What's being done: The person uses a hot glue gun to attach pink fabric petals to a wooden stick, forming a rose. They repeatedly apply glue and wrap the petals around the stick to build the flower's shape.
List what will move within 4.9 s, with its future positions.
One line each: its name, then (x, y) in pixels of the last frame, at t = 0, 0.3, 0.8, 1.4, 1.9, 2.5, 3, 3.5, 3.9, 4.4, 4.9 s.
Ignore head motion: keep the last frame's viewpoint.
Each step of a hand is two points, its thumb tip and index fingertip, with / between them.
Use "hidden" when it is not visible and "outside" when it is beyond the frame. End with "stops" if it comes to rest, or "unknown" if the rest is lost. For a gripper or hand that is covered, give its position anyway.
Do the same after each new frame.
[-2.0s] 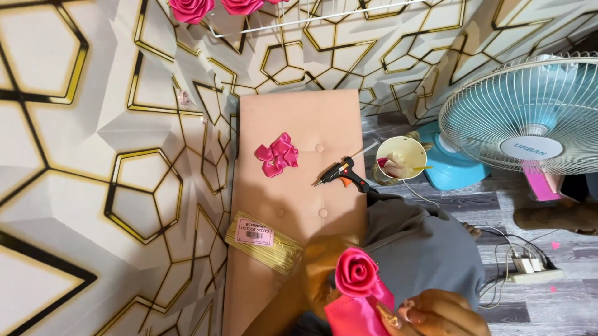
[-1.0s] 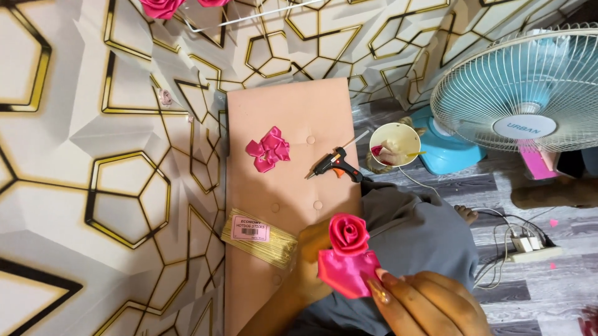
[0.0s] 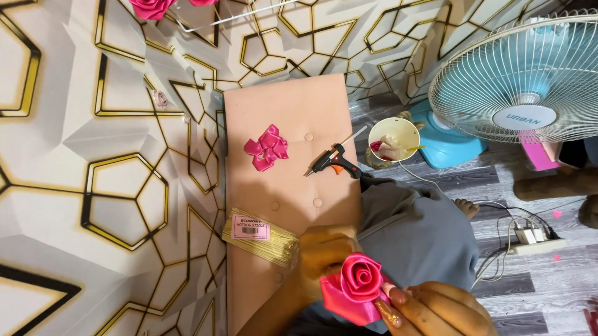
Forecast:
pink ribbon rose on a wooden stick: (361, 277) (366, 291) (364, 303) (361, 301) (365, 293) (375, 295) (375, 301) (382, 309) (398, 288) (401, 289) (406, 292)
pink satin petal: (348, 301) (348, 311) (346, 316) hidden hidden hidden hidden hidden hidden hidden hidden
left hand: (359, 256)/(356, 268) (350, 271)/(358, 265) (345, 280)/(365, 265) (340, 283)/(355, 252) (347, 275)/(357, 245) (359, 279)/(362, 244) (359, 275)/(360, 251) (368, 277)/(364, 256) (376, 248)/(369, 249) (377, 235)/(374, 243) (385, 262)/(376, 245)
right hand: (392, 307)/(392, 310) (400, 314)/(404, 297) (391, 321)/(406, 305) (441, 296)/(413, 267) (389, 277)/(380, 263) (394, 276)/(384, 261) (424, 285)/(377, 278) (410, 286)/(382, 288) (373, 292)/(386, 263) (360, 276)/(388, 258) (377, 279)/(389, 266)

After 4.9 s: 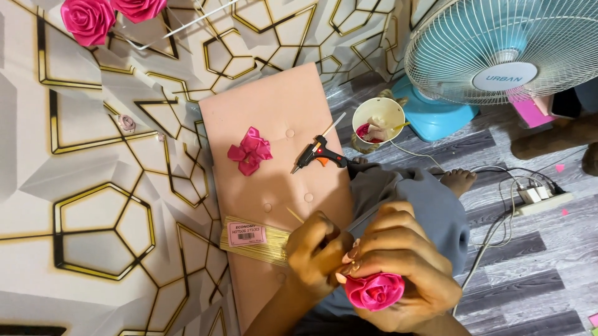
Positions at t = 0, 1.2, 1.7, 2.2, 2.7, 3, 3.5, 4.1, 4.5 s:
pink ribbon rose on a wooden stick: (375, 289) (367, 283) (362, 306) (360, 310) (309, 276) (265, 260) (228, 256) (207, 203) (237, 160)
pink satin petal: hidden hidden hidden hidden hidden hidden hidden (239, 154) (252, 159)
left hand: (349, 261)/(349, 240) (337, 271)/(343, 245) (338, 293)/(343, 271) (357, 282)/(348, 273) (283, 280)/(308, 271) (263, 260)/(263, 266) (246, 249)/(244, 235) (230, 201)/(234, 216) (255, 169)/(255, 180)
right hand: (339, 282)/(352, 266) (331, 292)/(347, 253) outside/(413, 265) outside/(337, 286) (283, 319)/(272, 255) (262, 144)/(261, 143) (245, 169)/(245, 157) (243, 165)/(238, 160) (257, 158)/(252, 161)

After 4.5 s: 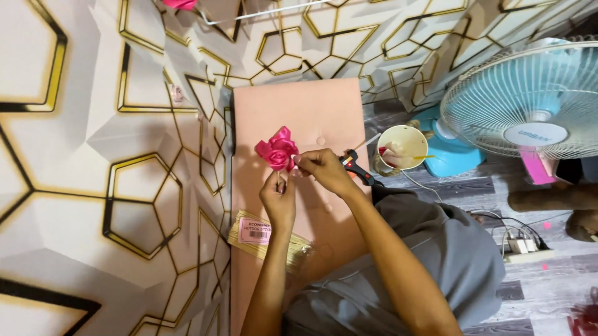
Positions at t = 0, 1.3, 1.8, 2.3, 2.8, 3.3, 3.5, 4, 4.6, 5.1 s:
pink ribbon rose on a wooden stick: (278, 159) (254, 161) (265, 151) (285, 144) stops
pink satin petal: (291, 161) (290, 158) (299, 156) (315, 150) stops
black and orange hot glue gun: (351, 163) (343, 164) (377, 127) (355, 137) (356, 136) (356, 136) (357, 136) (358, 136) (361, 135) (364, 133)
left hand: (294, 172)/(292, 182) (278, 175)/(280, 176) (287, 167)/(290, 168) (304, 159)/(305, 162) (306, 159)/(307, 161) (309, 158)/(308, 160) (308, 158)/(308, 160) stops
right hand: (297, 161)/(291, 163) (348, 180)/(361, 165) (377, 147)/(388, 134) (357, 153)/(375, 134) (359, 152)/(376, 134) (358, 151)/(374, 134) (359, 151)/(375, 134) (359, 151)/(376, 134) (364, 149)/(381, 133) (366, 149)/(384, 131)

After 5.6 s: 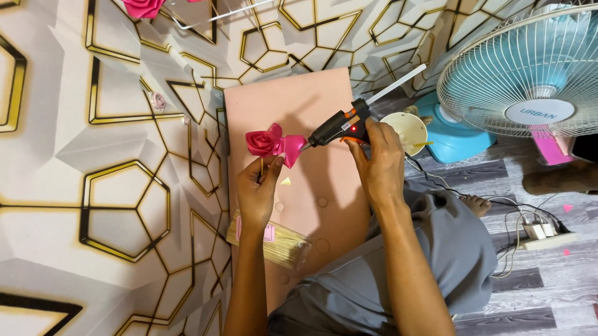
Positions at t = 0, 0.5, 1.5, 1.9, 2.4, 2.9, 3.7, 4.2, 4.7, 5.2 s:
pink ribbon rose on a wooden stick: (260, 143) (258, 143) (258, 145) (255, 147) (238, 155) (297, 175) (340, 190) (359, 228) (377, 269) (371, 290)
pink satin petal: (292, 148) (291, 149) (293, 152) (296, 154) (288, 158) (356, 205) (409, 260) (386, 288) (374, 306) (355, 311)
black and orange hot glue gun: (343, 124) (346, 123) (349, 122) (340, 136) (324, 155) (329, 159) stops
left hand: (281, 159)/(284, 161) (280, 160)/(283, 163) (283, 162)/(286, 165) (282, 165)/(284, 168) (268, 171)/(277, 170) (326, 212)/(335, 206) (346, 230)/(366, 231) (353, 254)/(376, 246) (383, 304)/(389, 278) (395, 286)/(386, 277)
right hand: (347, 140)/(364, 121) (351, 139)/(369, 121) (352, 138)/(370, 120) (342, 151)/(357, 136) (330, 164)/(341, 153) (327, 203)/(324, 197) (401, 241)/(405, 244) (423, 302)/(415, 306) (405, 323)/(400, 307) (395, 327)/(397, 302)

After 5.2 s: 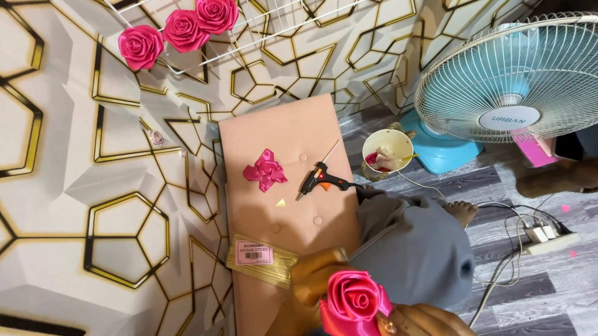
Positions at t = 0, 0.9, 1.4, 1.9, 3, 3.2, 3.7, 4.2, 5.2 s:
pink ribbon rose on a wooden stick: (356, 295) (358, 304) (358, 317) (357, 320) (356, 313) (353, 308) (355, 299) (360, 260) (359, 229)
pink satin petal: (348, 320) (341, 326) (331, 327) hidden hidden hidden hidden hidden hidden
left hand: (367, 283)/(363, 277) (362, 280)/(356, 282) (361, 293)/(357, 290) (341, 298)/(335, 282) (344, 291)/(340, 264) (341, 280)/(338, 261) (365, 259)/(359, 260) (356, 234)/(358, 240) (346, 226)/(346, 224)
right hand: (387, 333)/(387, 308) (381, 327)/(380, 315) (389, 331)/(384, 307) (393, 313)/(361, 281) (382, 294)/(359, 290) (404, 284)/(358, 285) (363, 314)/(358, 272) (343, 265)/(362, 238) (354, 226)/(368, 211)

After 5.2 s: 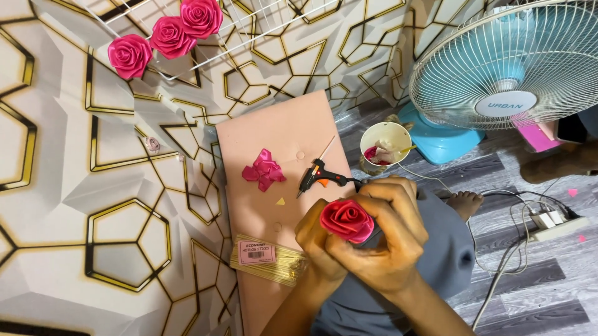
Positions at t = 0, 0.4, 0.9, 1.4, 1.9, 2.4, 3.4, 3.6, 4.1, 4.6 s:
pink ribbon rose on a wooden stick: (347, 220) (340, 229) (342, 240) (330, 244) (349, 237) (353, 222) (360, 257) (361, 261) (357, 263) (354, 269)
left hand: (334, 219)/(336, 216) (333, 222)/(307, 195) (335, 232)/(330, 229) (336, 243)/(317, 235) (344, 235)/(334, 227) (342, 228)/(341, 215) (361, 252)/(347, 244) (357, 254)/(348, 247) (351, 251)/(347, 251) (353, 254)/(349, 260)
right hand: (340, 217)/(352, 202) (324, 225)/(344, 210) (325, 231)/(336, 225) (346, 261)/(361, 206) (334, 249)/(344, 222) (333, 239)/(345, 205) (346, 275)/(345, 231) (343, 272)/(350, 240) (338, 266)/(352, 246) (334, 272)/(349, 252)

